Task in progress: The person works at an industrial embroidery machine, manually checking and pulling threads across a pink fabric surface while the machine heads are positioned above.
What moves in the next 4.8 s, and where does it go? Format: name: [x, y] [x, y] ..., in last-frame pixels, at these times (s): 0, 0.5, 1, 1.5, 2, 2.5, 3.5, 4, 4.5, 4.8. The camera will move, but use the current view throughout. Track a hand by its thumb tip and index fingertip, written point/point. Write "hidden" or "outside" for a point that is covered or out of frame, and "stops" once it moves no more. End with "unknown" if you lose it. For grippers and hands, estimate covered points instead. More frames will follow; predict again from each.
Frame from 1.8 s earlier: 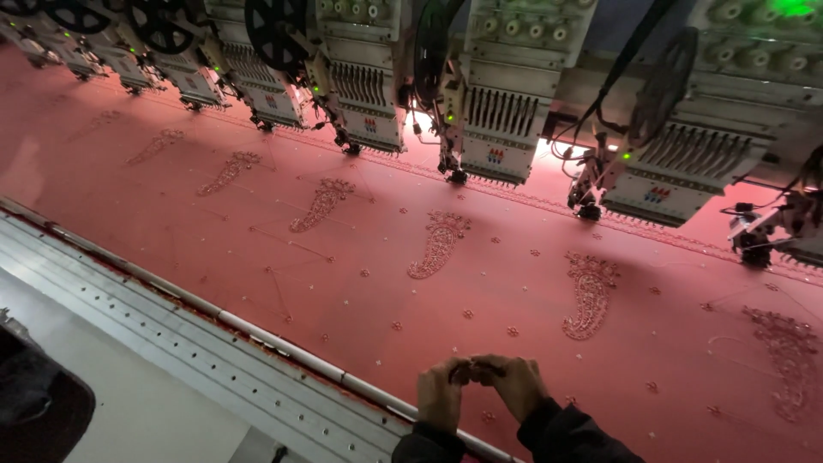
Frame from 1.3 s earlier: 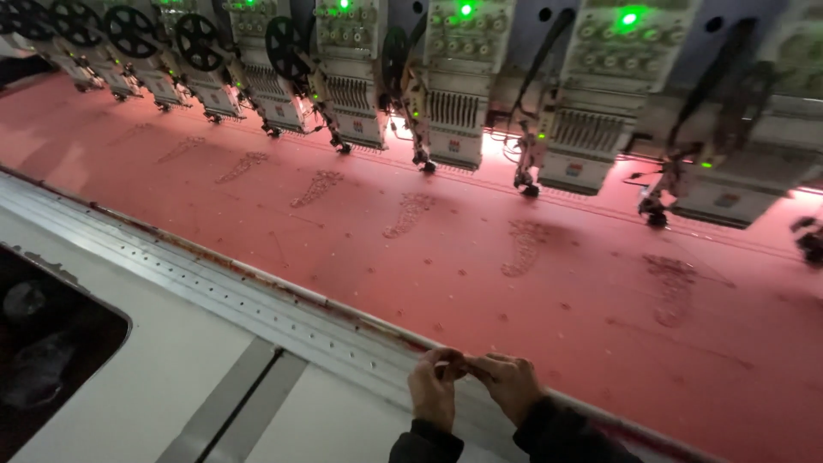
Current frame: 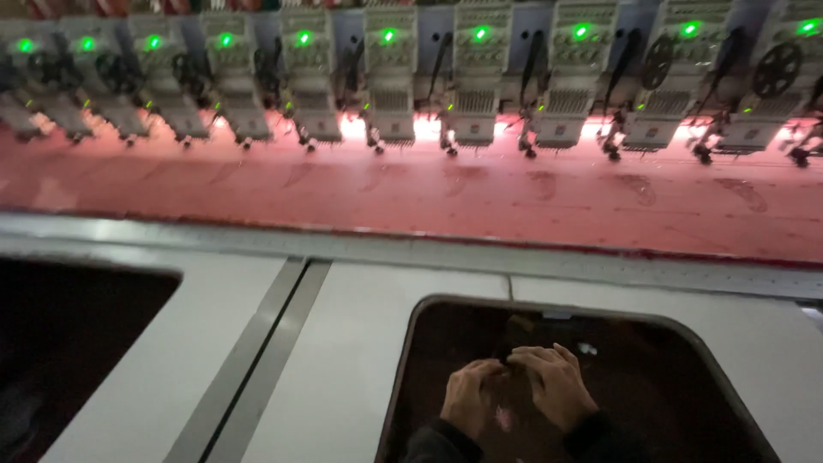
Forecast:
loose pink embroidery threads: hidden hidden hidden hidden hidden hidden hidden [316, 222] [297, 226] [285, 227]
left hand: [499, 376]/[507, 371] outside/[428, 455] outside outside [20, 398]/[36, 369] [82, 317]/[97, 304] [241, 214]/[250, 209] [283, 238]/[289, 233] [290, 242]/[292, 234] [279, 238]/[282, 229]
right hand: [533, 375]/[509, 361] outside/[440, 460] outside outside [32, 389]/[37, 380] [106, 321]/[113, 309] [257, 216]/[260, 215] [307, 238]/[307, 234] [288, 236]/[291, 232] [278, 240]/[288, 231]

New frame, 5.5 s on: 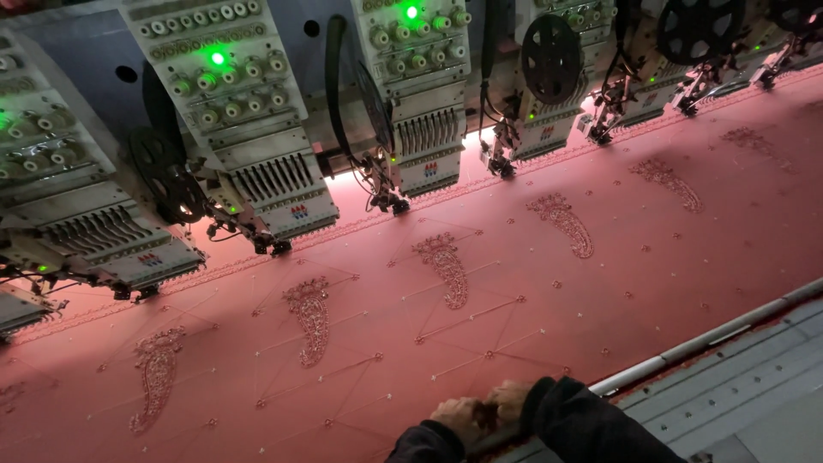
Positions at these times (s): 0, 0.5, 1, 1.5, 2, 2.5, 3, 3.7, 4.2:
loose pink embroidery threads: [485, 406] [488, 410] [523, 381] [526, 370] [527, 367] [532, 382] [477, 375] [477, 384] [484, 380]
left hand: [493, 423]/[481, 420] [494, 425]/[486, 418] [504, 390]/[508, 393] [519, 383]/[521, 384] [528, 381]/[517, 372] [552, 411]/[529, 395] [457, 377]/[460, 379] [478, 391]/[476, 390] [483, 395]/[474, 399]
right hand: [500, 417]/[491, 418] [496, 431]/[494, 425] [554, 382]/[540, 383] [533, 388]/[533, 373] [535, 385]/[528, 364] [540, 392]/[536, 399] [514, 368]/[499, 376] [483, 384]/[488, 378] [491, 368]/[485, 356]

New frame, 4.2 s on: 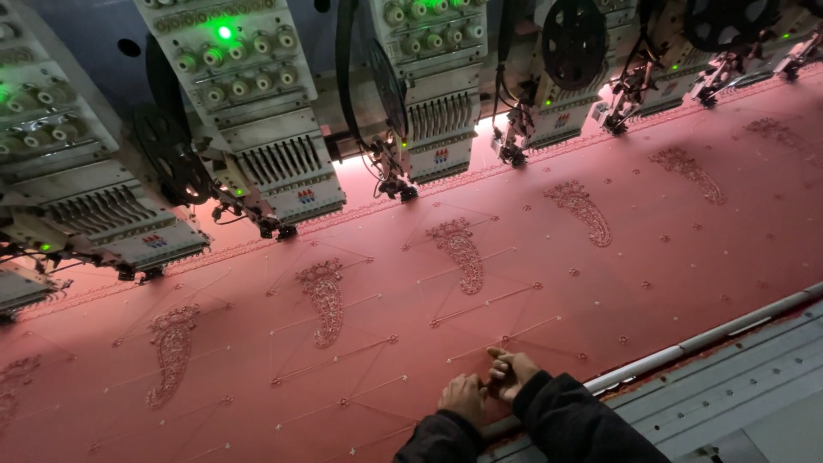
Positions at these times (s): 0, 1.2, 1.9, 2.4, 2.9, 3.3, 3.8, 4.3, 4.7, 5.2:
loose pink embroidery threads: [489, 374] [510, 399] [468, 375] [472, 370] [463, 370] [454, 374] [456, 371] [458, 373] [460, 377] [479, 362]
left hand: [488, 389]/[478, 392] [501, 415]/[506, 416] [469, 382]/[473, 379] [472, 379]/[475, 376] [465, 383]/[472, 381] [446, 385]/[450, 385] [448, 380]/[453, 378] [450, 381]/[459, 379] [453, 381]/[462, 383] [465, 364]/[467, 360]
right hand: [497, 363]/[491, 350] [516, 382]/[523, 377] [472, 353]/[465, 358] [471, 351]/[473, 357] [452, 354]/[459, 364] [467, 362]/[457, 361] [467, 371]/[457, 366] [467, 373]/[464, 369] [476, 384]/[475, 379] [521, 372]/[514, 371]

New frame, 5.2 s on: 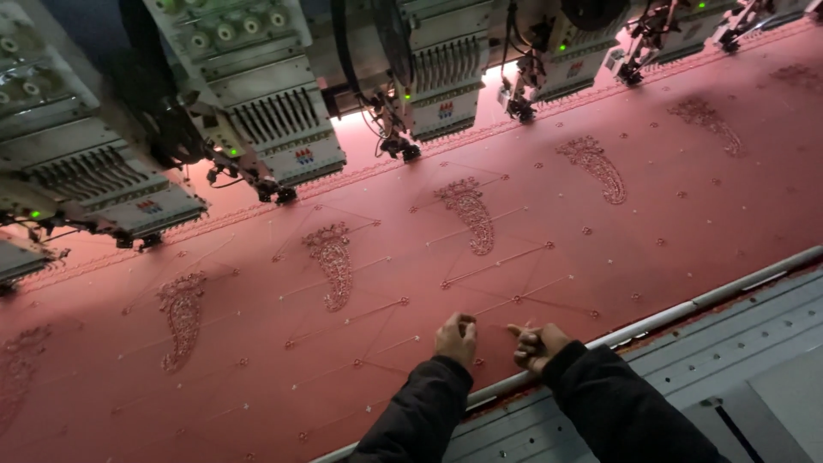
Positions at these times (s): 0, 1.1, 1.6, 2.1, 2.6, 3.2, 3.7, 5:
loose pink embroidery threads: [486, 323] [482, 309] [488, 322] [535, 328] [541, 295] [547, 303] [551, 304] [614, 302]
left hand: [472, 325]/[474, 320] [483, 318]/[477, 317] [485, 333]/[481, 330] [531, 353]/[528, 348] [534, 315]/[535, 301] [540, 310]/[538, 311] [545, 316]/[545, 310] [617, 335]/[616, 325]
right hand: [527, 332]/[521, 330] [490, 300]/[491, 296] [504, 310]/[502, 305] [549, 313]/[543, 315] [542, 317]/[557, 304] [551, 317]/[547, 317] [565, 313]/[543, 308] [630, 286]/[618, 287]

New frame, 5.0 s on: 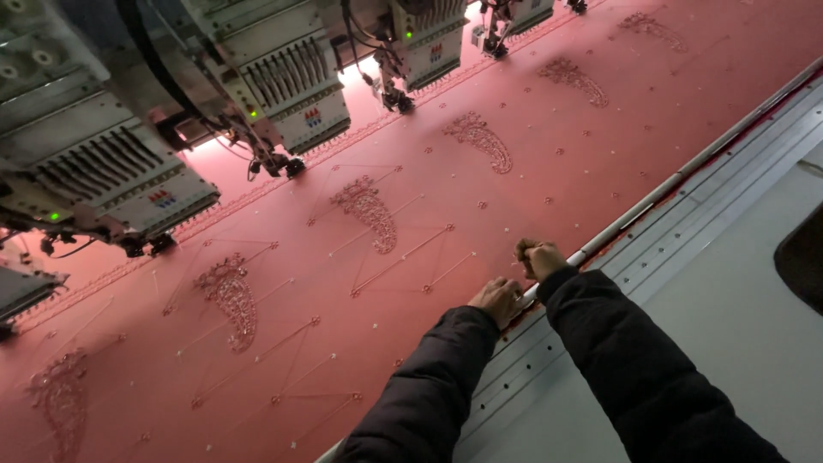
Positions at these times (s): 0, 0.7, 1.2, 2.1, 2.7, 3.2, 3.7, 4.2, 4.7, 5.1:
loose pink embroidery threads: [518, 271] [491, 277] [502, 276] [494, 273] [498, 275] [488, 271] [486, 275] [451, 280] [455, 266] [456, 269]
left hand: [527, 301]/[526, 292] [484, 272]/[486, 279] [498, 297]/[499, 295] [488, 271]/[489, 273] [493, 285]/[490, 282] [494, 283]/[487, 276] [487, 274]/[488, 277] [432, 284]/[434, 283] [446, 273]/[448, 268] [452, 269]/[451, 269]
right hand: [527, 254]/[517, 257] [499, 297]/[486, 286] [530, 265]/[529, 275] [501, 282]/[497, 276] [500, 285]/[499, 280] [494, 278]/[489, 279] [493, 282]/[494, 279] [478, 284]/[474, 279] [461, 254]/[457, 257] [463, 269]/[461, 268]

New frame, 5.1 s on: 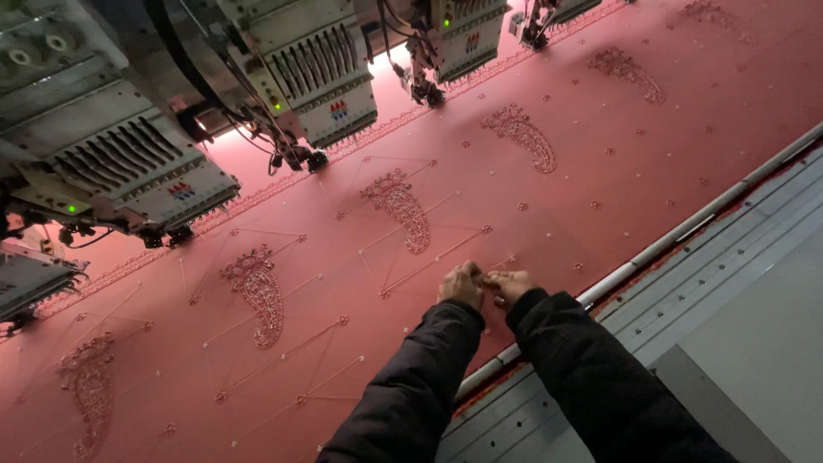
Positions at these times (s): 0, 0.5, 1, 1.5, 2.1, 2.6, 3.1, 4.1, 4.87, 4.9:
loose pink embroidery threads: [484, 277] [490, 274] [483, 301] [427, 290] [425, 284] [433, 290] [447, 292] [474, 263] [477, 270] [476, 273]
left hand: [480, 278]/[479, 277] [482, 287]/[488, 284] [486, 319]/[480, 312] [419, 306]/[418, 304] [416, 304]/[422, 297] [420, 306]/[426, 299] [436, 297]/[437, 292] [481, 274]/[477, 274] [476, 281]/[470, 280] [477, 282]/[471, 281]
right hand: [490, 276]/[488, 275] [504, 262]/[491, 255] [488, 295]/[480, 295] [440, 282]/[446, 275] [433, 299]/[437, 288] [450, 303]/[440, 309] [488, 294]/[472, 294] [463, 260]/[471, 261] [489, 251]/[485, 247] [491, 252]/[484, 248]

